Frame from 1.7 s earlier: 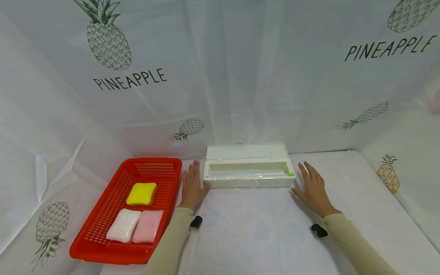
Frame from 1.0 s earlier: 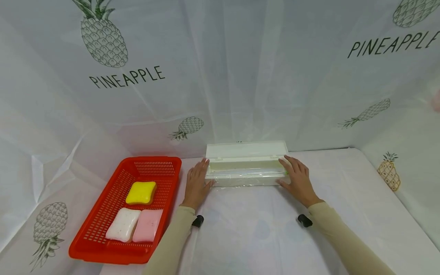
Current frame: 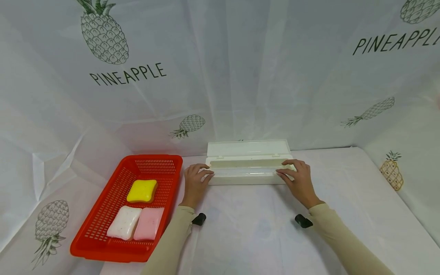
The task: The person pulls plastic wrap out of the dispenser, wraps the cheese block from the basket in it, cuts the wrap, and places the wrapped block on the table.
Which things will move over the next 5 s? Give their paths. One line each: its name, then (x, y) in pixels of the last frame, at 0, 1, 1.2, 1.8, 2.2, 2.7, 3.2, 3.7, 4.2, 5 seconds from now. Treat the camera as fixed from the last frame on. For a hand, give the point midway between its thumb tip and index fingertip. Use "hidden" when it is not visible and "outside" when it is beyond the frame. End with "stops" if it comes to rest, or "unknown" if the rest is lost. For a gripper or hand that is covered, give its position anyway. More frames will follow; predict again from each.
clear plastic wrap sheet: (246, 173) (248, 164) (248, 163) (249, 161) (250, 155) (250, 146) (251, 141) (249, 137) (252, 140) (257, 210)
left hand: (214, 175) (211, 166) (210, 165) (207, 156) (206, 145) (203, 130) (200, 119) (197, 110) (195, 118) (213, 260)
right hand: (281, 175) (288, 163) (290, 161) (295, 152) (298, 141) (301, 124) (303, 111) (305, 101) (311, 109) (312, 258)

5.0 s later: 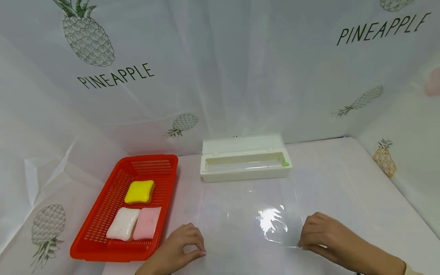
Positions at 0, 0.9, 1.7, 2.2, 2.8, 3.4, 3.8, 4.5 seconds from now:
pink cheese block: (147, 223) (147, 223) (147, 223) (147, 223) (149, 223) (148, 223) (145, 216) (147, 198)
clear plastic wrap sheet: (250, 208) (248, 219) stops
left hand: (207, 259) outside (155, 219) (148, 225) (152, 225) (149, 223) (143, 220) (141, 203)
right hand: (304, 255) (295, 274) outside stops

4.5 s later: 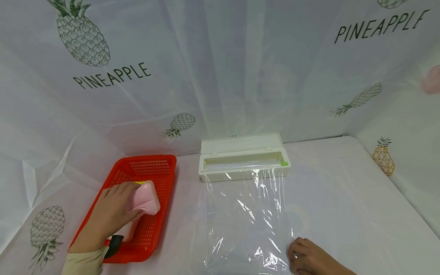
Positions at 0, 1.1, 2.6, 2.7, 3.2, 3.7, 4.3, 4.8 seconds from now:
pink cheese block: (145, 199) (229, 221) (244, 229) stops
clear plastic wrap sheet: (245, 218) (247, 219) (247, 219) (247, 219) (247, 218) (246, 213) (246, 209) (246, 208)
left hand: (139, 204) (228, 222) (241, 227) (233, 228) (218, 270) (214, 253) (216, 236) (210, 237)
right hand: outside outside outside outside outside (292, 260) (289, 237) (293, 233)

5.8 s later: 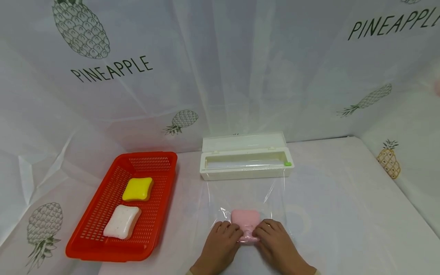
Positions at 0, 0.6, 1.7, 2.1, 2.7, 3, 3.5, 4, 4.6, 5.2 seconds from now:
pink cheese block: (245, 225) (246, 220) (242, 200) (244, 198) (242, 192) (242, 191) (243, 190) stops
clear plastic wrap sheet: (247, 205) (246, 202) (243, 189) (245, 186) stops
left hand: (243, 242) (242, 233) (241, 201) (242, 195) stops
right hand: (256, 242) (256, 235) (249, 201) (249, 193) (246, 192) (246, 193) (246, 194) (266, 181) (289, 167) (290, 165)

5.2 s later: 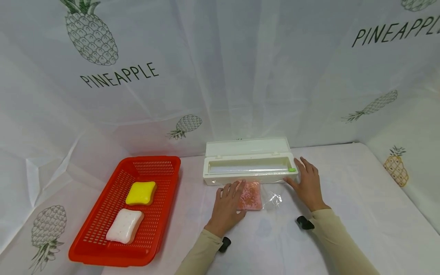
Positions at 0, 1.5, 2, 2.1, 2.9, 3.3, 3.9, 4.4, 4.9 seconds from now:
green sliding cutter: (292, 170) (292, 168) (290, 170) (289, 170) (285, 169) (284, 170) (267, 171) (251, 172) (226, 173)
left hand: (247, 198) (295, 169) (292, 170) (291, 170) (287, 171) (286, 171) (268, 173) (251, 174) (227, 176)

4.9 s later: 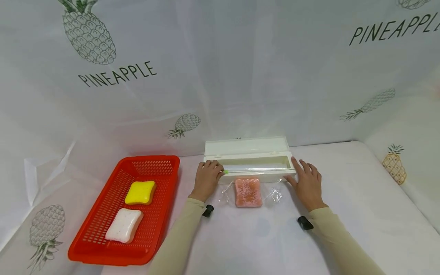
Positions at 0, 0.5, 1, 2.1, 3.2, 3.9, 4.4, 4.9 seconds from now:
pink cheese block: (248, 192) (248, 192) (248, 192) (248, 192) (248, 192) (243, 199) (243, 203) (247, 206)
clear plastic wrap sheet: (249, 190) (249, 190) (249, 190) (245, 188) (245, 192) (245, 199) (245, 203) (247, 206)
green sliding cutter: (225, 172) (211, 172) (206, 172) hidden (206, 172) stops
left hand: (226, 174) (211, 175) (205, 174) (222, 177) (220, 184) (218, 192) (216, 194) (249, 210)
right hand: (292, 170) (293, 170) (293, 170) (286, 176) (283, 187) (286, 195) (288, 200) (255, 211)

